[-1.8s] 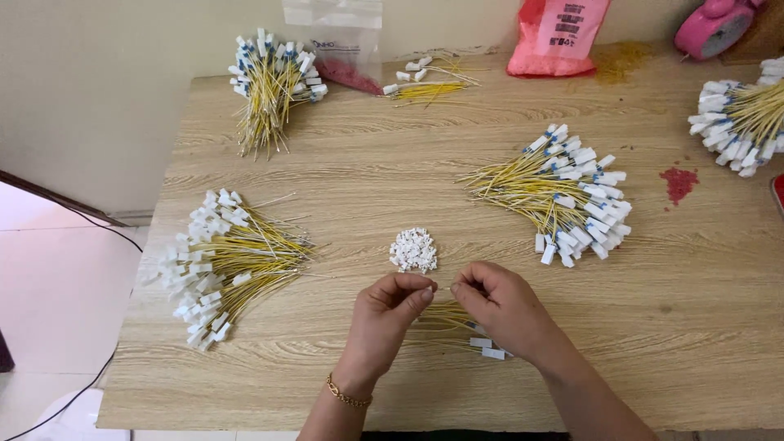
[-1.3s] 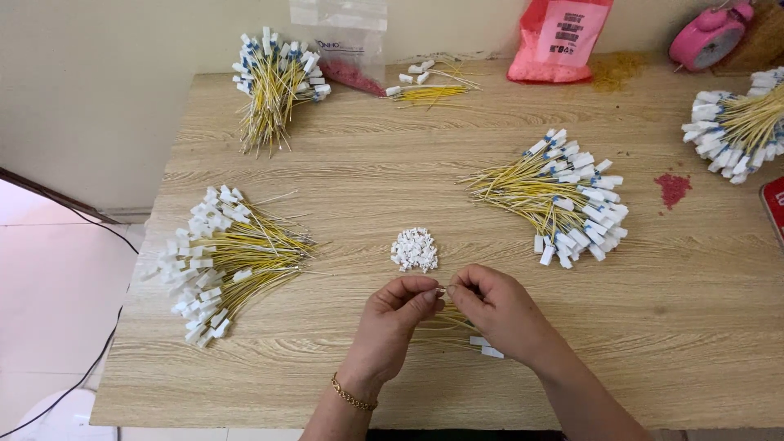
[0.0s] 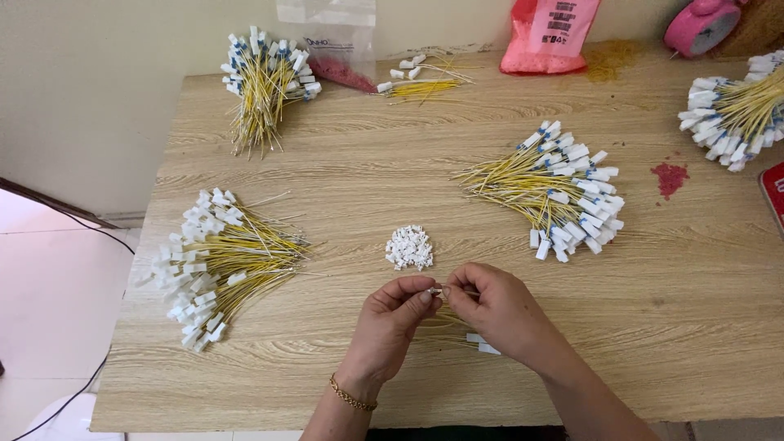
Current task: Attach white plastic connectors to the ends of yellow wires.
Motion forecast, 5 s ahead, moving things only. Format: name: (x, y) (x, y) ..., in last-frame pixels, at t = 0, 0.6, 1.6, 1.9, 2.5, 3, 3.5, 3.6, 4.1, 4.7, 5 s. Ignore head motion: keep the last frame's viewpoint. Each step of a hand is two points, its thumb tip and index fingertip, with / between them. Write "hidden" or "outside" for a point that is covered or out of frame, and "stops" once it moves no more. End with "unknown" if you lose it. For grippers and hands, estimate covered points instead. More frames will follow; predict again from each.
yellow wire with white plug: (458, 292) (461, 291) (453, 292) (442, 287) (460, 282) hidden hidden hidden hidden hidden hidden
yellow wire with white plug: hidden hidden hidden hidden (535, 193) (478, 276) (443, 283) (440, 280) (443, 282) (447, 287) (455, 292)
left hand: (424, 295)/(431, 283) (428, 298)/(434, 288) (429, 296)/(434, 289) (415, 300)/(420, 292) (418, 302)/(416, 285) (471, 279)/(470, 276) (433, 285)/(434, 289) (431, 285)/(437, 287) (425, 286)/(433, 281) (424, 287)/(431, 282) (420, 291)/(420, 296)
right hand: (449, 294)/(452, 295) (449, 292)/(453, 291) (442, 292)/(443, 294) (450, 275)/(456, 273) (550, 204)/(556, 193) (509, 275)/(512, 260) (454, 286)/(456, 269) (443, 289)/(444, 279) (451, 282)/(453, 282) (443, 290)/(441, 290) (439, 296)/(441, 294)

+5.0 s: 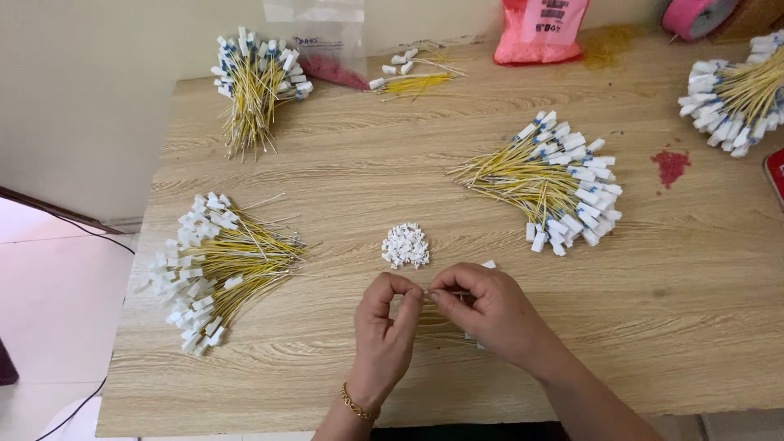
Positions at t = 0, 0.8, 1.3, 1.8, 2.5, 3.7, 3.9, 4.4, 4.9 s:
yellow wire with white plug: (451, 292) (475, 283) (468, 286) (462, 290) (454, 286) (466, 271) stops
bundle of yellow wires with white and blue plugs: (544, 181) (544, 181) (544, 181) (544, 181) (544, 181) (535, 195) (531, 193) (540, 142) (549, 145)
left hand: (416, 292)/(416, 297) (419, 267)/(411, 268) (421, 280)/(425, 270) (427, 290)/(432, 281) (421, 293)/(427, 287) (434, 283)/(425, 255) (440, 289)/(434, 261) (450, 295)/(450, 271) (447, 272)/(432, 231)
right hand: (436, 296)/(437, 294) (461, 285)/(461, 284) (456, 287)/(455, 289) (449, 289)/(451, 292) (442, 292)/(445, 292) (558, 220)/(569, 213) (551, 219)/(559, 212) (530, 174)/(538, 165) (526, 191)/(518, 174)

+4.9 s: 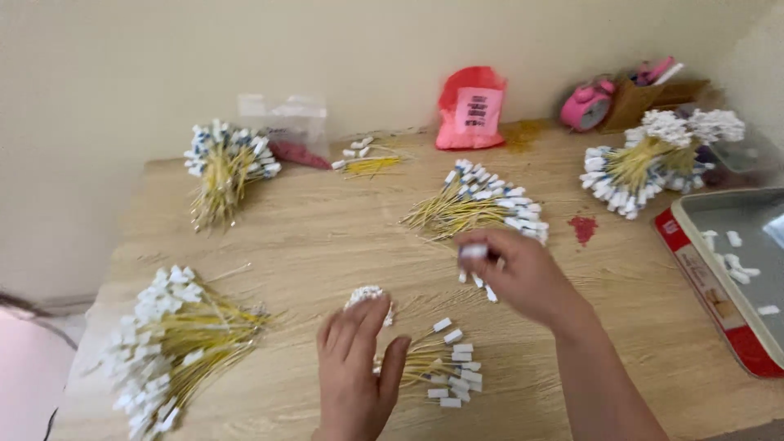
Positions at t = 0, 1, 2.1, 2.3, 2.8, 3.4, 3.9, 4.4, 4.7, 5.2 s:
yellow wire with white plug: (461, 249) (398, 345) (426, 342) (439, 337) (435, 346) (423, 355) stops
small white plastic connector: hidden hidden (361, 343) (361, 343) (370, 348) (382, 354) (391, 357) stops
left hand: (402, 338)/(386, 301) (392, 352)/(390, 348) (345, 348)/(349, 339) (337, 348)/(330, 340) (370, 348)/(366, 348) (382, 358)/(386, 343) (382, 360)/(389, 349) stops
right hand: (465, 260)/(458, 245) (402, 351)/(402, 340) (412, 350)/(413, 350) (426, 340)/(428, 341) (419, 350)/(421, 353) (411, 359)/(414, 360) stops

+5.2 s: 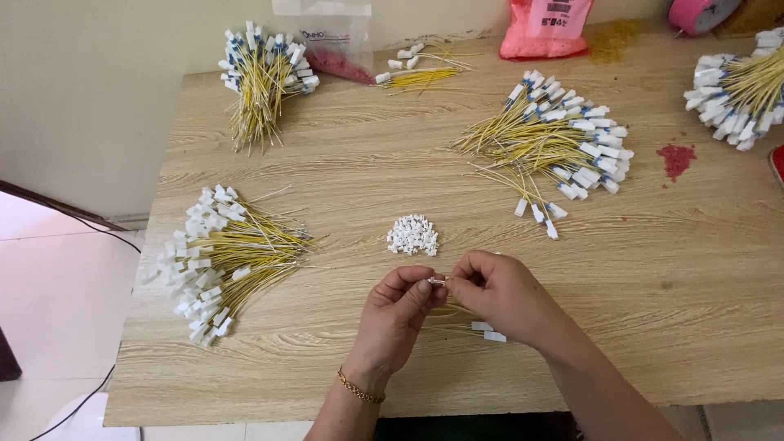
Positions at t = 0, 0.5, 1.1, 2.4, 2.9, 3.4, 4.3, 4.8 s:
yellow wire with white plug: hidden hidden hidden (485, 256) (453, 269) (442, 282) (448, 283) (458, 282)
left hand: (422, 283)/(429, 274) (428, 287)/(433, 278) (430, 290)/(437, 283) (480, 260)/(476, 235) (431, 279)/(437, 284) (428, 282)/(435, 289) (418, 287)/(426, 286) (399, 271)/(398, 266)
right hand: (450, 285)/(455, 290) (452, 285)/(459, 288) (447, 288)/(452, 291) (516, 253)/(514, 242) (491, 255)/(487, 237) (445, 286)/(443, 281) (439, 286)/(440, 287) (442, 291)/(444, 290)

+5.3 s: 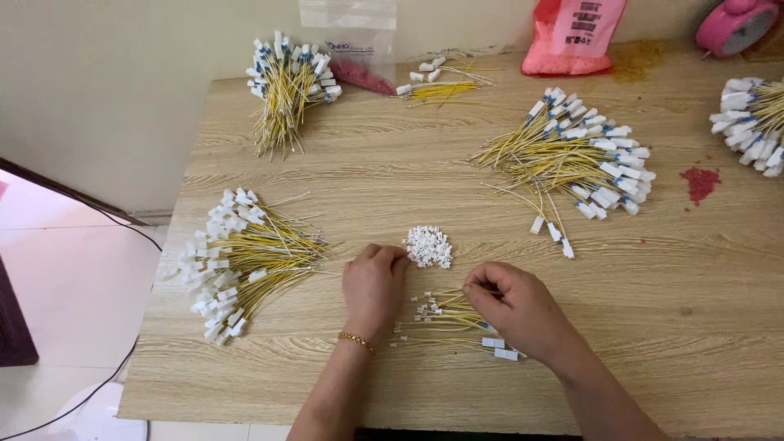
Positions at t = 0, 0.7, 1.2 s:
left hand: (406, 257)/(402, 254) (437, 291)/(448, 283) (441, 292)/(448, 293)

